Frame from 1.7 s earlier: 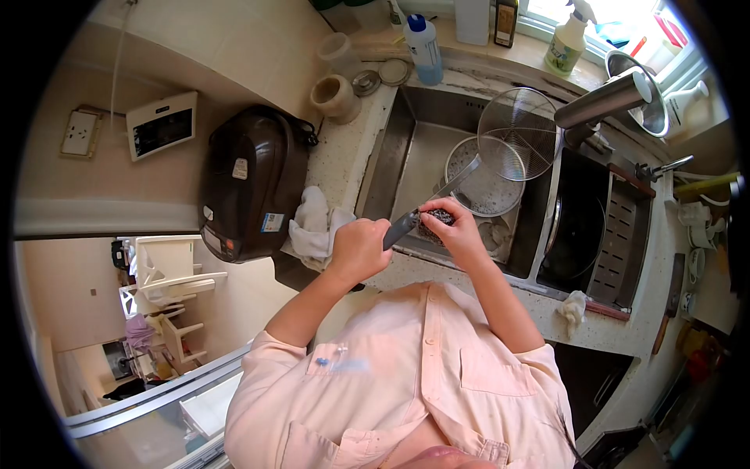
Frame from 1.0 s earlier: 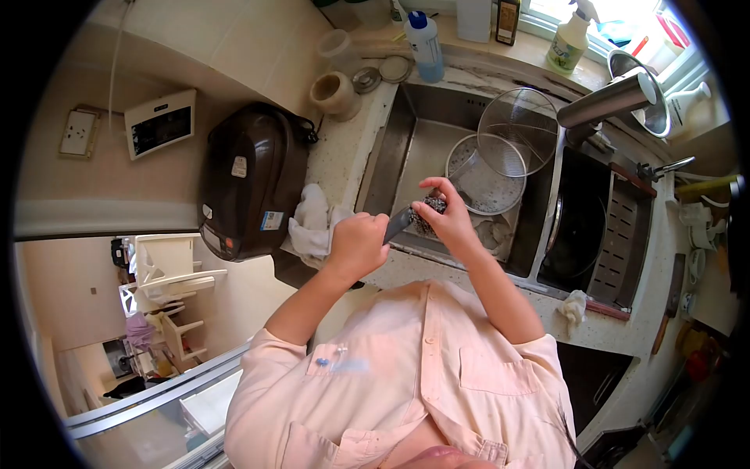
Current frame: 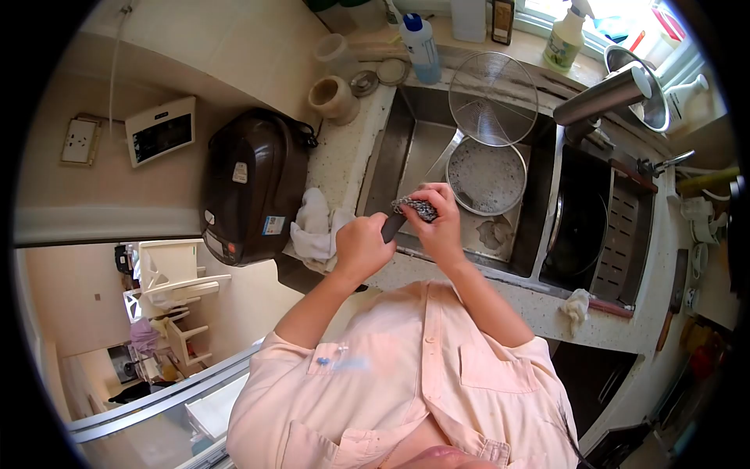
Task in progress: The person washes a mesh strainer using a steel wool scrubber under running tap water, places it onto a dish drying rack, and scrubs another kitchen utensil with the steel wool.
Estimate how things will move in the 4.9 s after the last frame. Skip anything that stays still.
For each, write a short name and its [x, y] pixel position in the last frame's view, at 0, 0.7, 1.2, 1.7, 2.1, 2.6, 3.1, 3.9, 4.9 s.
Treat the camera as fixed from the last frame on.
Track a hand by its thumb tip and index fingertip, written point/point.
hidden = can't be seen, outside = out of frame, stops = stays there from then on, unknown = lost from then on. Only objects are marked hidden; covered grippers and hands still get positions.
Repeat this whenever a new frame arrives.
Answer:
long-handled wire mesh strainer: [490, 108] [481, 110] [471, 106] [460, 106] [461, 102] [459, 108] [466, 102] [482, 45] [532, 55]
steel wool scrubber: [418, 209] [425, 209] [403, 223] [417, 206] [414, 214] [402, 219] [504, 180] hidden [533, 155]
left hand: [389, 238]/[383, 232] [390, 242]/[383, 233] [386, 240]/[378, 232] [384, 241]/[377, 237] [382, 240]/[374, 235] [381, 245]/[374, 239] [410, 244]/[396, 241] [484, 191]/[472, 194] [508, 197]/[496, 195]
right hand: [406, 207]/[415, 199] [417, 202]/[422, 194] [397, 219]/[399, 212] [410, 203]/[413, 198] [407, 210]/[410, 205] [403, 205]/[407, 203] [500, 169]/[504, 164] [608, 141]/[611, 142] [532, 125]/[530, 120]

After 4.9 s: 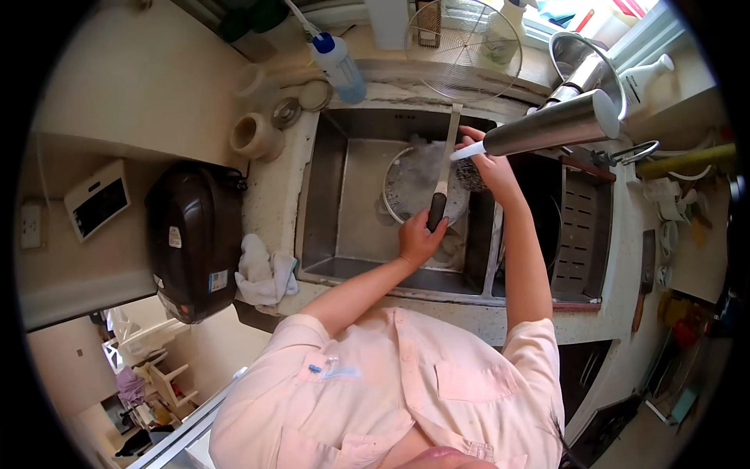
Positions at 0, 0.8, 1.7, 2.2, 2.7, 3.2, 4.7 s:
long-handled wire mesh strainer: [463, 59] [477, 88] [412, 113] [459, 177] [415, 179] [364, 193] [226, 253]
steel wool scrubber: [470, 174] [453, 170] [500, 261] [545, 333] [555, 207] hidden [505, 269]
metal faucet lever: hidden hidden hidden hidden [550, 146] [561, 136] [546, 136]
left hand: [447, 221]/[434, 219] [445, 193]/[447, 192] [476, 224]/[477, 224] [494, 239]/[495, 238] [480, 210]/[481, 215] [437, 205]/[438, 207] [369, 305]/[371, 297]
right hand: [466, 141]/[464, 134] [449, 140]/[450, 149] [481, 249]/[496, 221] [530, 333]/[528, 322] [554, 183]/[561, 181] [548, 139]/[563, 134] [524, 258]/[521, 250]

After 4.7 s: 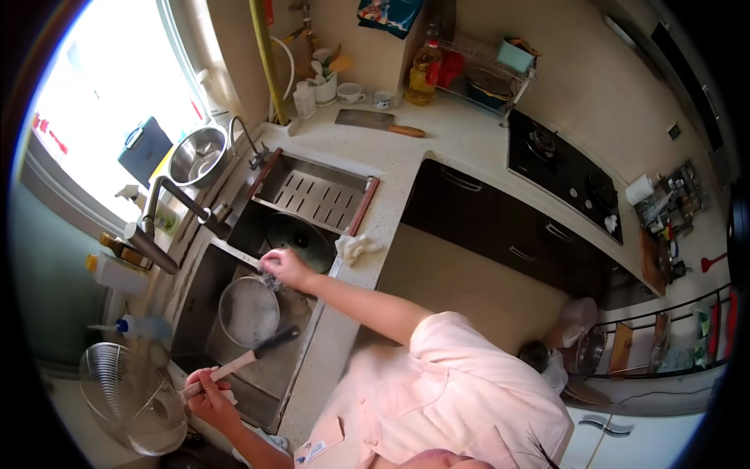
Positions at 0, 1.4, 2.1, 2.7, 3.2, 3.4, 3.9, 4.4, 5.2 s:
long-handled wire mesh strainer: [137, 399] [216, 353] [339, 185] [481, 66] [480, 33] [459, 57] [429, 103] [482, 24] [476, 15]
steel wool scrubber: [271, 279] [247, 308] [272, 298] [397, 177] [397, 141] [400, 143] [432, 128] [436, 128] [445, 105]
left hand: [200, 371]/[205, 370] [259, 319]/[265, 315] [276, 299]/[280, 306] [403, 181]/[395, 190] [395, 146]/[386, 134] [401, 143]/[389, 136] [436, 128]/[426, 125] [439, 126]/[428, 126] [450, 92]/[438, 102]
right hand: [262, 263]/[261, 263] [316, 298]/[320, 284] [451, 231]/[455, 222] [504, 150]/[500, 154] [493, 96]/[489, 99] [493, 123]/[494, 124] [493, 145]/[496, 145] [493, 81]/[492, 84] [464, 43]/[462, 50]

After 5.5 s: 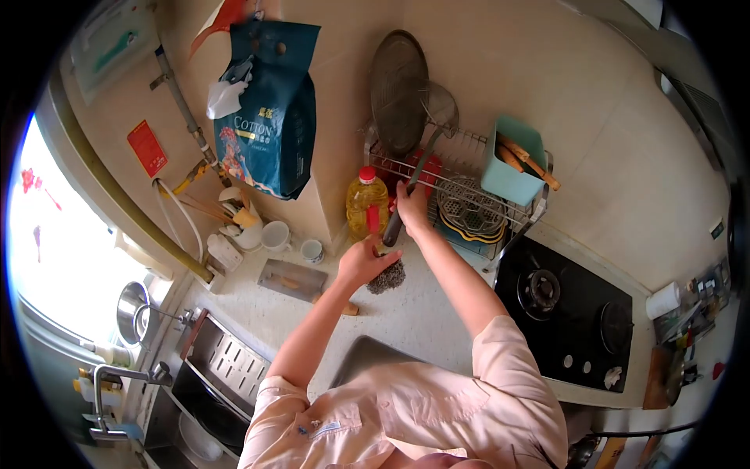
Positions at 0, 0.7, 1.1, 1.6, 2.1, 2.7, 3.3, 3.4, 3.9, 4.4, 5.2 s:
long-handled wire mesh strainer: [439, 113] [465, 99] [493, 35] [460, 24] [447, 47] [445, 35] [463, 45] [457, 49] [446, 47] [457, 31] [414, 36]
steel wool scrubber: [386, 276] [365, 267] [373, 279] [352, 323] [340, 340] [340, 345] [337, 347] [338, 346] [342, 348] [338, 354] [341, 356]
left hand: [399, 255]/[381, 247] [368, 237]/[364, 249] [377, 255]/[366, 250] [351, 302]/[348, 304] [335, 320]/[333, 322] [336, 325]/[335, 329] [334, 328]/[333, 332] [334, 327]/[333, 331] [338, 328]/[335, 333] [335, 334]/[332, 337] [336, 336]/[333, 339]
right hand: [398, 181]/[403, 189] [415, 142]/[413, 151] [457, 75]/[455, 84] [443, 66]/[455, 68] [440, 97]/[446, 97] [441, 69]/[449, 70] [454, 88]/[458, 88] [451, 93]/[457, 93] [445, 92]/[451, 96] [448, 67]/[453, 72] [431, 78]/[438, 81]

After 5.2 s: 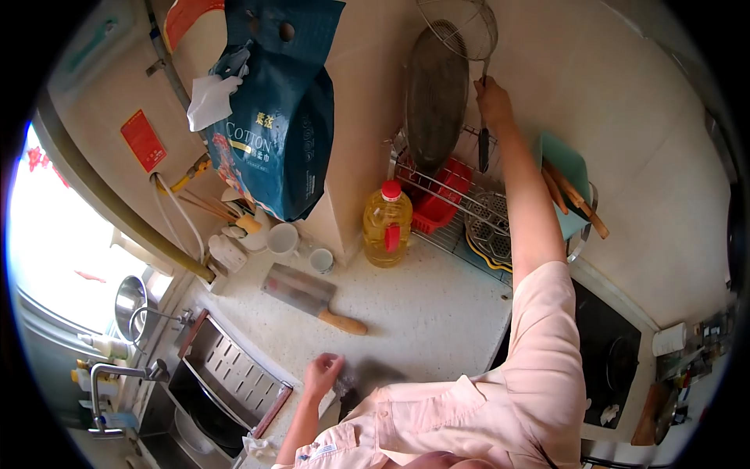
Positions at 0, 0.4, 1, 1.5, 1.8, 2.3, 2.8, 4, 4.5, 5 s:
long-handled wire mesh strainer: [462, 29] [488, 20] [472, 29] [478, 33] [474, 26] [456, 37] [464, 19] [487, 76] stops
steel wool scrubber: [345, 379] [345, 379] [348, 379] [347, 380] [347, 380] [349, 384] [346, 388] [343, 383] [326, 384] [347, 384]
left hand: [341, 359]/[337, 360] [344, 358]/[340, 360] [344, 359]/[340, 361] [347, 361]/[342, 362] [344, 361]/[339, 362] [345, 365]/[340, 365] [342, 369]/[337, 370] [340, 365]/[339, 371] [316, 364]/[328, 372] [347, 377]/[348, 370]
right hand: [475, 81]/[482, 86] [480, 58]/[486, 67] [485, 82]/[487, 82] [489, 109]/[494, 100] [497, 104]/[497, 96] [493, 118]/[498, 104] [498, 104]/[503, 108] [396, 280]/[396, 279] [385, 380]/[385, 370] [351, 403]/[346, 376]

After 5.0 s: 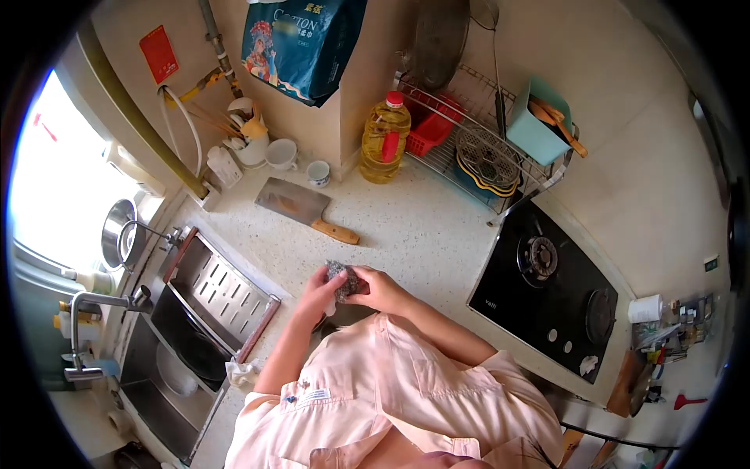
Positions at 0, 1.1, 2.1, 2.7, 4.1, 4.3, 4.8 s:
long-handled wire mesh strainer: [485, 15] outside [402, 187] [428, 193] [476, 146] [473, 149] [457, 178]
steel wool scrubber: [342, 280] [298, 294] [316, 290] [326, 297] [416, 241] [442, 242] [458, 255]
left hand: [343, 271]/[342, 269] [294, 282]/[293, 283] [316, 263]/[319, 276] [329, 271]/[331, 282] [426, 221]/[426, 218] [454, 222]/[449, 217] [467, 235]/[465, 242]
right hand: [346, 299]/[342, 270] [498, 83]/[499, 83] [443, 309]/[437, 317] [459, 308]/[467, 291] [475, 234]/[485, 219] [469, 241]/[480, 226] [465, 287]/[477, 270]

